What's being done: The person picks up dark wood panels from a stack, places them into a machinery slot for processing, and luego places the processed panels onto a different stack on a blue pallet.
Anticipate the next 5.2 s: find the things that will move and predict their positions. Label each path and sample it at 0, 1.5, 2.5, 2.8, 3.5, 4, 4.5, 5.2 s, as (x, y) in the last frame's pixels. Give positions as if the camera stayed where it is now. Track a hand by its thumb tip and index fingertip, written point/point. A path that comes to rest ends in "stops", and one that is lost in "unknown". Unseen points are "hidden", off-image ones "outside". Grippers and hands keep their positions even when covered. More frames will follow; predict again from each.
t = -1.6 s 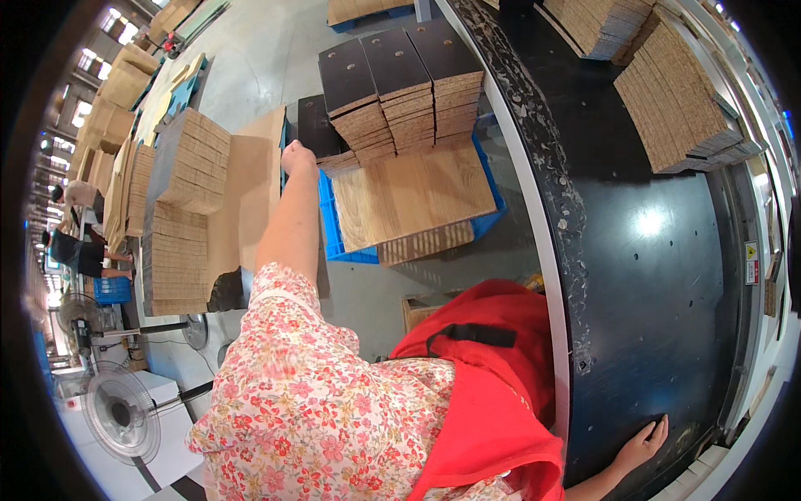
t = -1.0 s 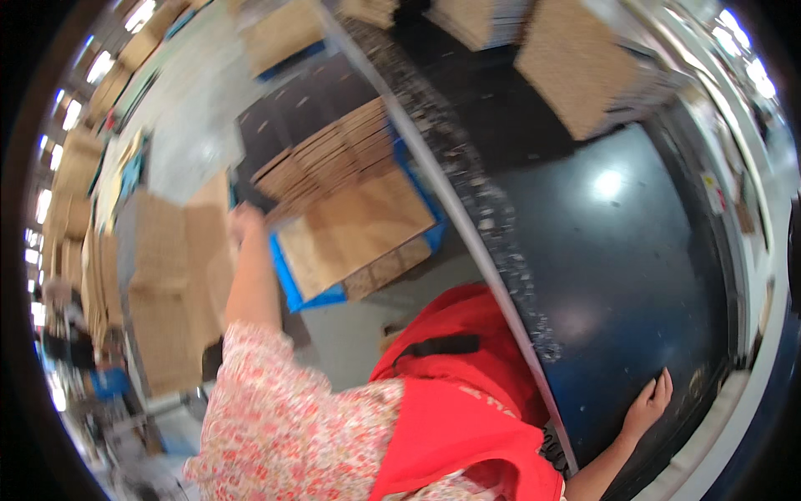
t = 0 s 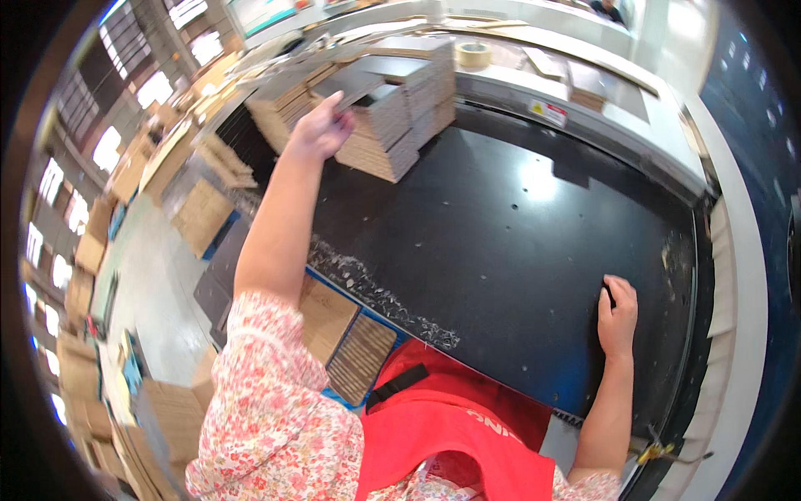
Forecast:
dark wood panel: (349, 85) (560, 224) (565, 228) (564, 227) (600, 247) (620, 299) (620, 274) (621, 275)
yellow air blow gun: (657, 451) (606, 429) (674, 435) (664, 455) (659, 440) stops
left hand: (336, 96)/(336, 102) (524, 213)/(528, 218) (529, 220)/(528, 214) (531, 218)/(530, 214) (565, 241)/(570, 222) (578, 313)/(595, 310) (582, 301)/(589, 275) (589, 276)/(584, 269)
right hand: (603, 289)/(605, 277) (593, 435)/(607, 431) (669, 422)/(662, 419) (663, 440)/(658, 430) (654, 425)/(665, 421) (603, 440)/(613, 435) (615, 295)/(620, 281) (627, 295)/(632, 280)

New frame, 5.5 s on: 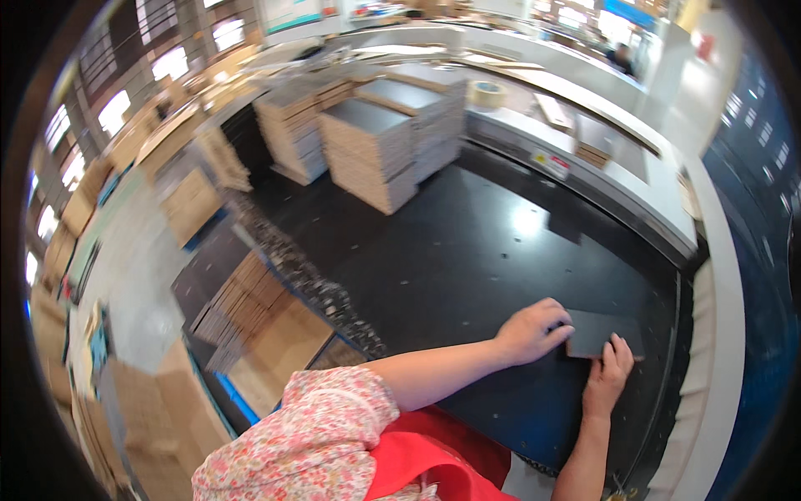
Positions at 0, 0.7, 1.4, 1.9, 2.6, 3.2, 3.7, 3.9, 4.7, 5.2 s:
left hand: (567, 331)/(566, 322) (563, 332)/(565, 324) (561, 330)/(561, 324) (560, 326)/(561, 319) (555, 327)/(598, 331) (493, 450)/(531, 446) (485, 405)/(533, 404) (497, 354)/(582, 355) (429, 349)/(561, 349) (443, 374)/(553, 370)

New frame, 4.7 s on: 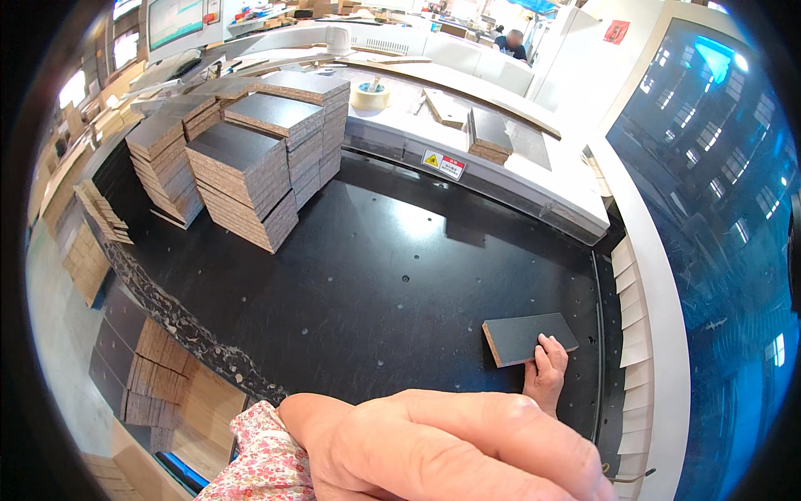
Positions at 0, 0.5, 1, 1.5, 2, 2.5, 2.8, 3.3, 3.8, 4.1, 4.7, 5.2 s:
left hand: outside outside outside outside outside/(604, 480) (514, 444)/(556, 393) (511, 450)/(554, 399) (509, 454)/(554, 402) unknown

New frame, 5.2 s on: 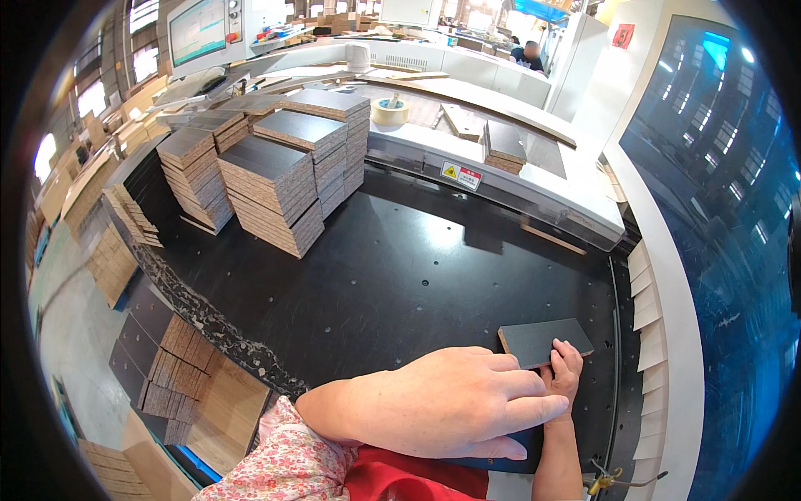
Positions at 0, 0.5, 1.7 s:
dark wood panel: (554, 235) (554, 235) (487, 265)
left hand: (516, 450)/(563, 400) (515, 281)/(520, 248) (439, 296)/(444, 288)

